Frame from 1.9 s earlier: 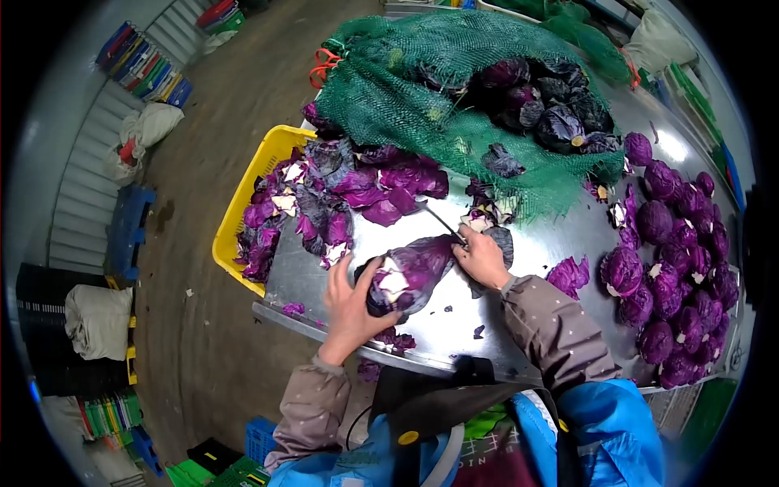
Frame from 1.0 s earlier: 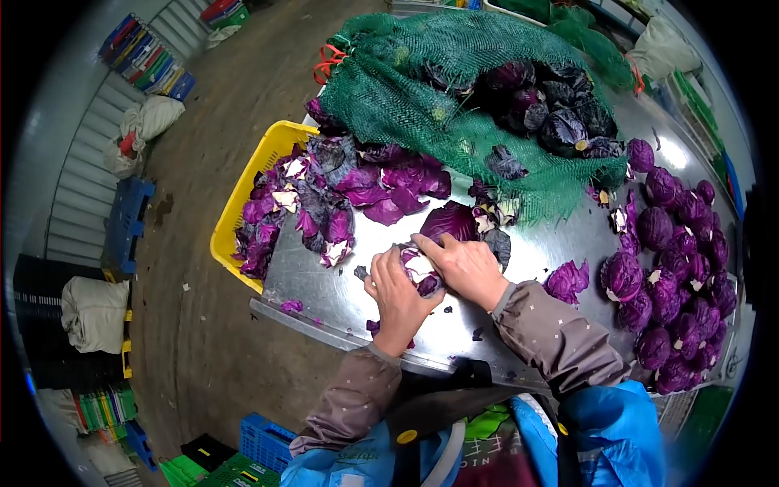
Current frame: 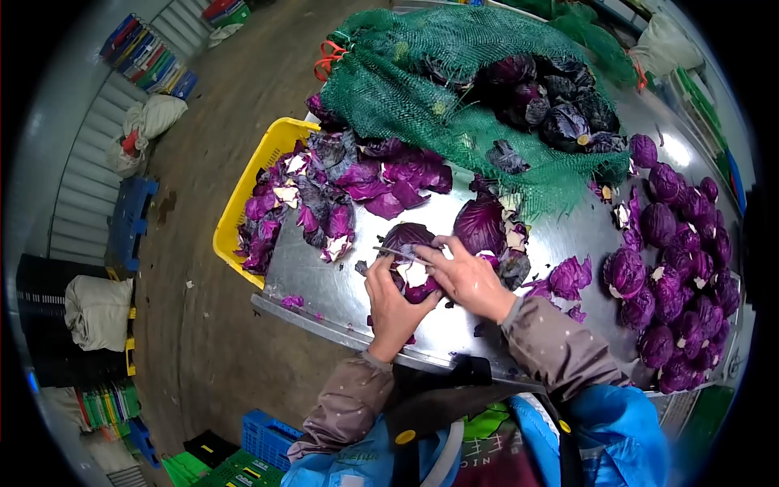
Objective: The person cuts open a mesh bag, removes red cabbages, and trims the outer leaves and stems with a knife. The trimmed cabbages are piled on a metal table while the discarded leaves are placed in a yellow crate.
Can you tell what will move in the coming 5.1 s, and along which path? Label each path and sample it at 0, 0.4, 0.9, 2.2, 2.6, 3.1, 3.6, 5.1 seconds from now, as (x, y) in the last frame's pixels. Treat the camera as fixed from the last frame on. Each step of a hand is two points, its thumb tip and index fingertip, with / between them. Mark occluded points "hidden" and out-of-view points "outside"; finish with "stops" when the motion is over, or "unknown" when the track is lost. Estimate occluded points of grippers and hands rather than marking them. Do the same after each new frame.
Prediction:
curved trimming knife: (411, 258) (439, 231) (420, 249) (457, 231) (424, 259) (445, 221) hidden (413, 291)
large red cabbage: (410, 270) (410, 273) (415, 270) (414, 273) (415, 273) (427, 278) (409, 288) (405, 298)
bunch of loose purple cabbage leaves: (482, 226) (482, 226) (482, 226) (482, 226) (482, 226) (469, 246) (463, 256) (478, 246)
left hand: (434, 291)/(389, 257) (417, 304)/(385, 248) (433, 290)/(390, 251) (426, 300)/(386, 253) (425, 300)/(388, 251) (433, 307)/(399, 262) (426, 300)/(380, 268) (428, 323)/(397, 282)
right hand: (430, 277)/(417, 253) (437, 262)/(445, 248) (441, 267)/(426, 238) (469, 258)/(458, 229) (450, 272)/(425, 252) (438, 240)/(433, 221) (475, 257)/(474, 240) (432, 308)/(447, 289)

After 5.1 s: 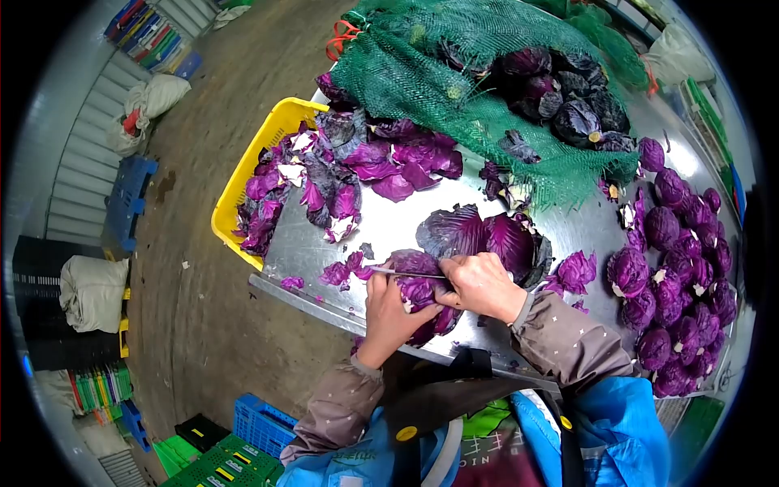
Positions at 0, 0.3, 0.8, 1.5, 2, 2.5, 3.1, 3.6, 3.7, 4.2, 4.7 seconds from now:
curved trimming knife: (421, 275) (446, 240) (450, 226) (449, 234) (527, 234) (510, 250) (511, 210) (515, 226) (513, 241) (479, 258) (509, 203)
large red cabbage: (411, 282) (413, 293) (401, 300) (394, 269) (464, 261) (476, 259) (491, 242) (461, 266) (462, 268) (475, 268) (486, 280)
left hand: (434, 310)/(404, 266) (424, 314)/(397, 265) (412, 314)/(382, 274) (341, 251)/(387, 231) (419, 234)/(470, 237) (481, 291)/(454, 228) (507, 266)/(478, 214) (470, 295)/(432, 249) (472, 288)/(436, 246) (500, 285)/(463, 235) (490, 311)/(479, 253)
right hand: (440, 293)/(455, 275) (449, 272)/(451, 255) (445, 256)/(458, 241) (429, 293)/(426, 229) (503, 274)/(513, 234) (511, 265)/(517, 250) (521, 231)/(514, 207) (512, 249)/(516, 242) (511, 259)/(518, 254) (505, 278)/(488, 250) (505, 234)/(520, 211)

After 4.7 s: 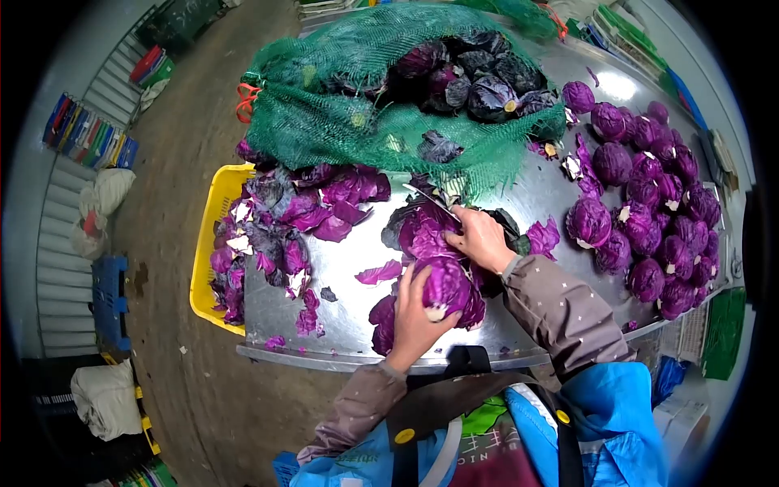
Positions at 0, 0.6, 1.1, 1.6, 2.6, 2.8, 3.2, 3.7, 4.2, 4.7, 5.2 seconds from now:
curved trimming knife: (441, 207) (441, 263) (398, 325) (386, 359) (454, 328) (436, 326) (613, 282) (665, 263) (565, 121) (511, 87) (528, 123)
large red cabbage: (441, 287) (421, 294) (373, 300) (374, 306) (369, 312) (408, 307) (588, 280) (664, 281) hidden hidden hidden
small dark red cabbage: (492, 99) (492, 99) (492, 99) (492, 99) (492, 99) (492, 99) (492, 99) (492, 99) (492, 99) (493, 99) (491, 124)
bunch of loose purple cabbage leaves: (446, 235) (446, 235) (446, 235) (446, 235) (446, 235) (446, 235) (446, 235) (443, 243) (279, 226) (269, 261) (269, 261)
left hand: (456, 314)/(424, 265) (433, 303)/(404, 269) (359, 308)/(353, 262) (367, 312)/(356, 270) (334, 312)/(350, 288) (367, 301)/(388, 284) (587, 270)/(578, 252) (507, 287)/(523, 264) (306, 229)/(303, 221) (478, 105)/(462, 101) (492, 153)/(468, 79)
right hand: (446, 237)/(453, 210) (446, 277)/(448, 263) (417, 331)/(390, 295) (419, 338)/(398, 335) (465, 370)/(448, 336) (438, 348)/(426, 299) (591, 301)/(602, 274) (669, 250)/(662, 249) (554, 130)/(552, 130) (498, 110)/(514, 92) (517, 146)/(507, 132)

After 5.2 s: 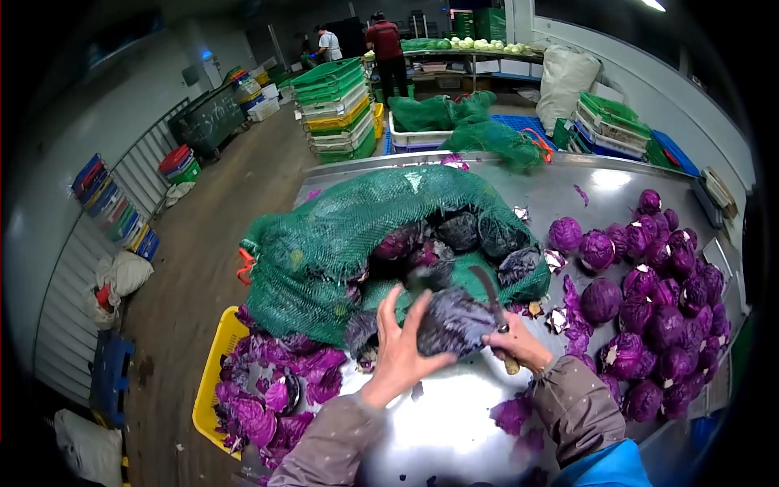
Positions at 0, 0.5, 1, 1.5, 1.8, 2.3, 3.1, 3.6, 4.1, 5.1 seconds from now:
curved trimming knife: (495, 310) (430, 407) (429, 405) (384, 414) (380, 435) (375, 402) (387, 426) (371, 429) (402, 397) (354, 438)
small dark red cabbage: (455, 323) (393, 421) (403, 422) (378, 447) (372, 451) (376, 443) (366, 452) (374, 443) (389, 443) (370, 447)
blue-grey outer cabbage leaf: hidden hidden hidden (306, 440) (284, 455) stops
left hand: (452, 356)/(425, 292) (405, 441)/(368, 408) (422, 435)/(389, 408) (319, 449)/(282, 429) (388, 456)/(347, 435) (387, 462)/(355, 426) (386, 463)/(341, 434) (396, 449)/(354, 428) (408, 450)/(371, 426) (391, 452)/(350, 431)
right hand: (481, 341)/(476, 319) (444, 432)/(442, 423) (442, 420)/(439, 412) (399, 434)/(392, 417) (394, 448)/(380, 432) (391, 415)/(396, 404) (409, 442)/(396, 424) (393, 448)/(378, 429) (417, 412)/(414, 395) (388, 444)/(362, 434)

